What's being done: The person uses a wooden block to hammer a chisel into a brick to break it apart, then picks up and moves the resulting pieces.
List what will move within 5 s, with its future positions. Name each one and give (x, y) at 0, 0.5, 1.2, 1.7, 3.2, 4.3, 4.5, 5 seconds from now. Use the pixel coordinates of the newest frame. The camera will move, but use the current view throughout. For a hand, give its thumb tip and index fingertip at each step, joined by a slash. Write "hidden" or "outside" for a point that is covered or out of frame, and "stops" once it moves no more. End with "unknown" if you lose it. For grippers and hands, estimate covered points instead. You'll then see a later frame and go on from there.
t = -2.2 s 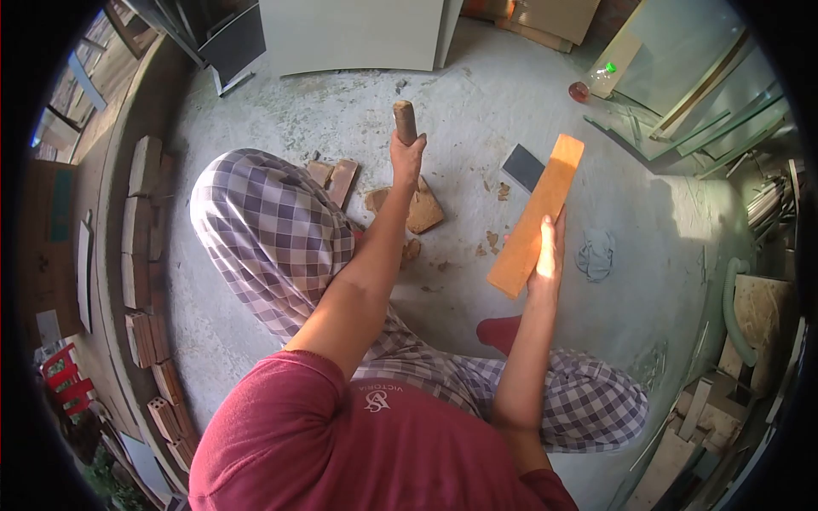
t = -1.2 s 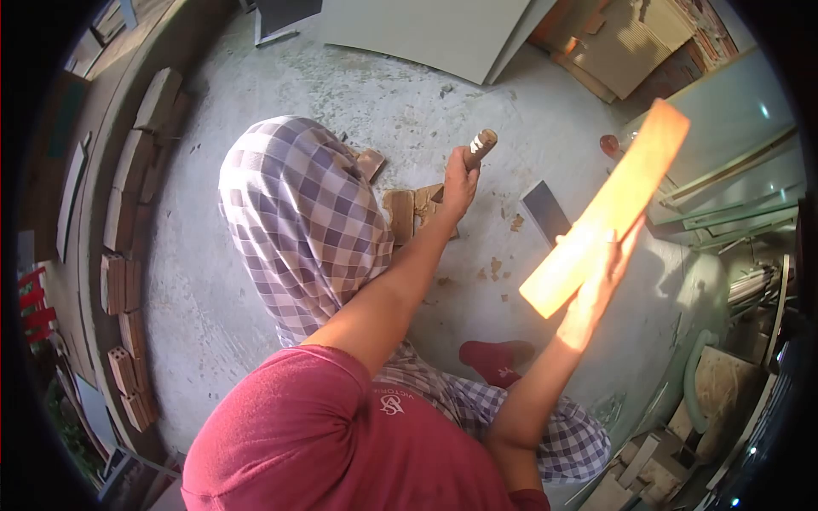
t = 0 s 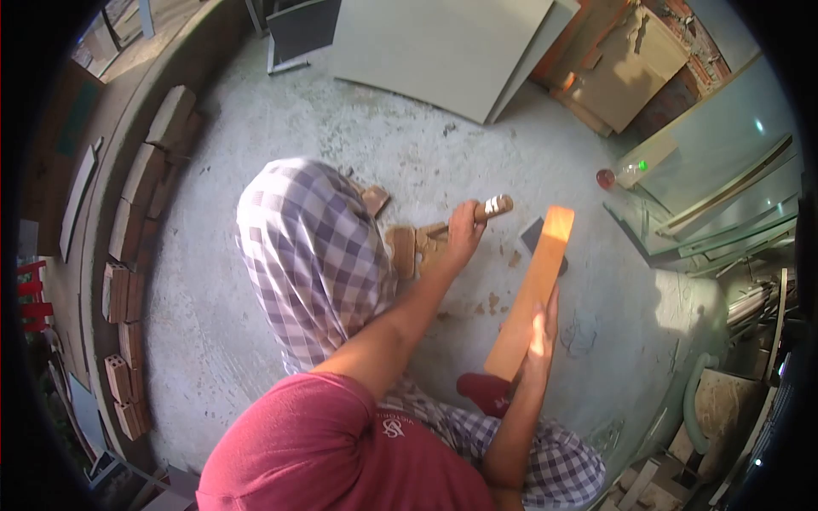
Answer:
wooden-handled chisel: (476, 215) (473, 217) (487, 227) (483, 226) (507, 222) (496, 232) (492, 230) (482, 225)
long wooden block: (533, 294) (502, 256) (528, 314) (509, 310) (542, 323) (531, 319) stops
chipped tan brick piece: (432, 247) (432, 247) (432, 247) (432, 247) (459, 271) (460, 280) stops
left hand: (483, 221)/(479, 207) (482, 224)/(478, 208) (495, 233)/(490, 218) (488, 231)/(485, 216) (515, 232)/(509, 221) (507, 240)/(498, 233) (507, 234)/(497, 221) (496, 233)/(483, 225)
right hand: (541, 302)/(556, 284) (511, 272)/(528, 245) (533, 319)/(547, 307) (517, 313)/(530, 300) (554, 325)/(551, 317) (545, 324)/(547, 312) stops

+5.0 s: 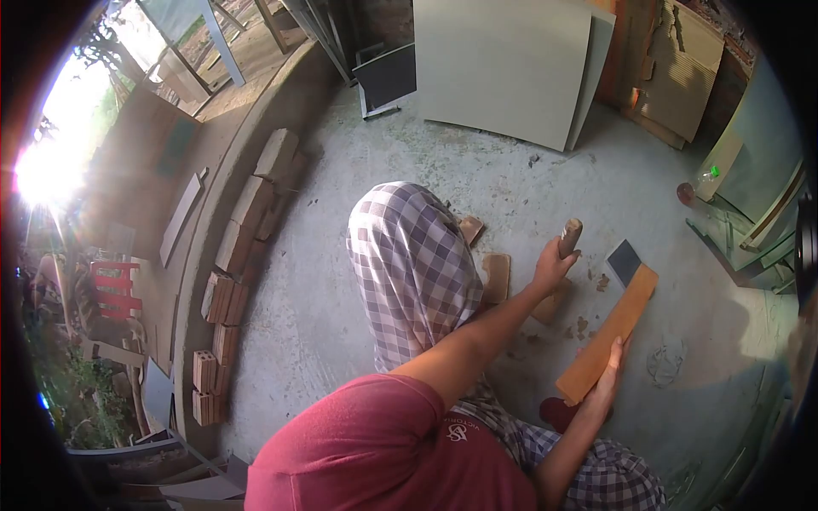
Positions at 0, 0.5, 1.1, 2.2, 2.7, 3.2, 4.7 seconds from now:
long wooden block: (611, 336) (651, 324) (610, 329) (590, 353) stops
right hand: (622, 337)/(625, 329) (658, 347)/(656, 335) (613, 351)/(628, 323) (602, 357)/(611, 343) stops

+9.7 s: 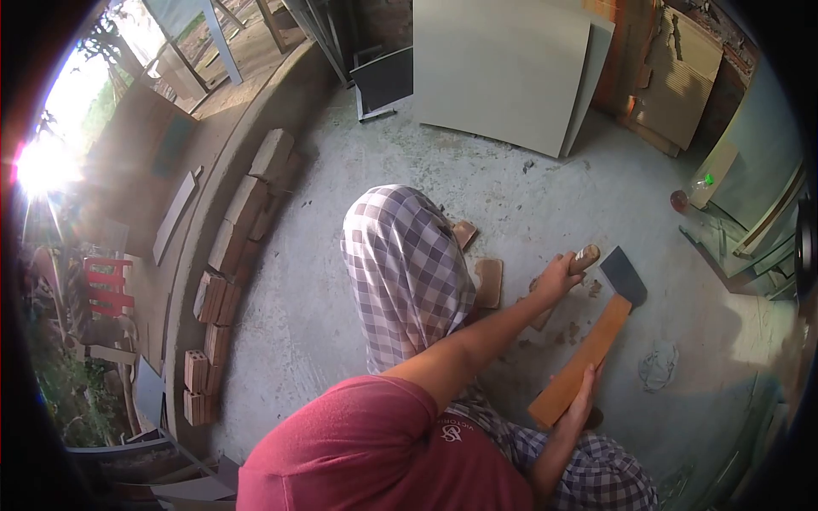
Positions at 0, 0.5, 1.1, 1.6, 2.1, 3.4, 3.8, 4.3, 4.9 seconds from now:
wooden-handled chisel: (574, 266) (569, 255) (558, 245) (571, 258) (587, 297) (580, 272) (576, 274) (573, 268) (545, 228)
long wooden block: (584, 363) (586, 363) (580, 362) (582, 361) (618, 353) (625, 350) (690, 342) (595, 298) (601, 330)
left hand: (582, 276)/(575, 263) (578, 267)/(568, 253) (572, 257)/(558, 251) (580, 273)/(569, 260) (592, 303)/(591, 291) (585, 277)/(581, 268) (581, 277)/(576, 268) (581, 270)/(575, 264) (559, 236)/(550, 232)
right hand: (596, 367)/(599, 356) (596, 368)/(599, 356) (594, 367)/(599, 355) (595, 367)/(600, 355) (618, 363)/(636, 355) (626, 367)/(644, 352) (688, 364)/(696, 353) (605, 301)/(617, 285) (608, 340)/(623, 326)

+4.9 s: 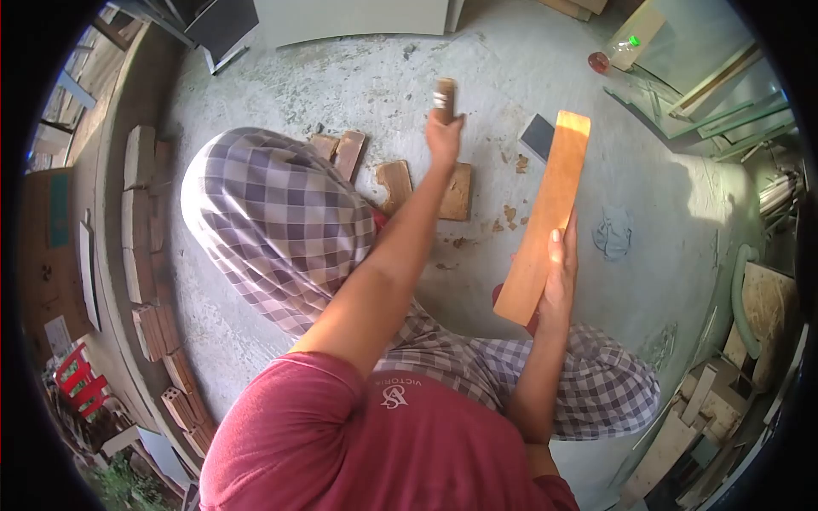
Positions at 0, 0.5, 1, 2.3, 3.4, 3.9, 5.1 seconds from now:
wooden-handled chisel: (444, 112) (457, 117) (454, 120) (472, 132) (453, 118) (459, 125) (472, 135)
long wooden block: (546, 218) (547, 219) (550, 210) (586, 242) (543, 256) (549, 247) (623, 112)
left hand: (463, 117)/(452, 115) (478, 125)/(465, 123) (473, 130)/(464, 129) (484, 147)/(478, 136) (471, 130)/(463, 126) (477, 137)/(468, 133) (484, 146)/(477, 136)
right hand: (558, 231)/(571, 207) (556, 232)/(566, 212) (563, 226)/(573, 201) (613, 281)/(561, 242) (554, 264)/(539, 250) (555, 257)/(558, 233) (618, 112)/(649, 84)

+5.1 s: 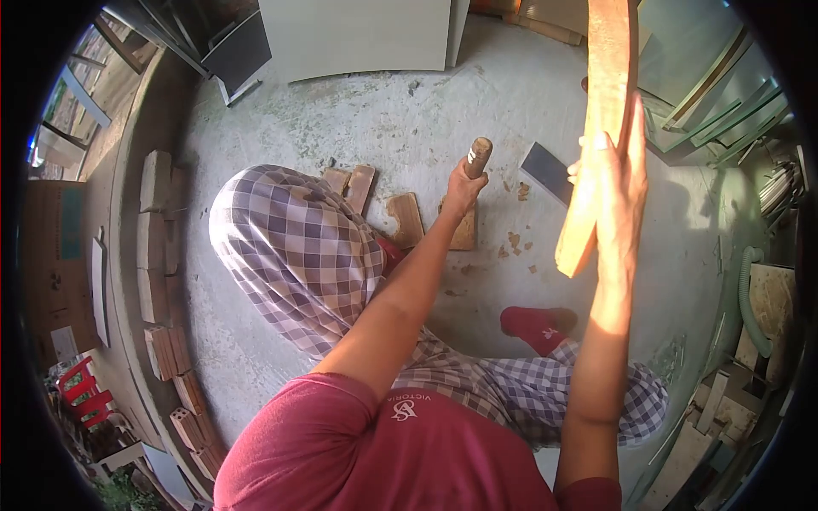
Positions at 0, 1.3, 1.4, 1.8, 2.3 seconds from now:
wooden-handled chisel: (474, 166) (460, 157) (455, 155) (462, 155) (467, 162)
long wooden block: (603, 134) (514, 234) (525, 248) (546, 251) (542, 247)
left hand: (486, 176)/(480, 167) (473, 169)/(466, 163) (469, 167)/(463, 162) (478, 165)/(470, 163) (481, 174)/(474, 170)
right hand: (597, 135)/(626, 104) (513, 236)/(525, 211) (524, 251)/(539, 224) (552, 249)/(562, 234) (545, 249)/(559, 230)

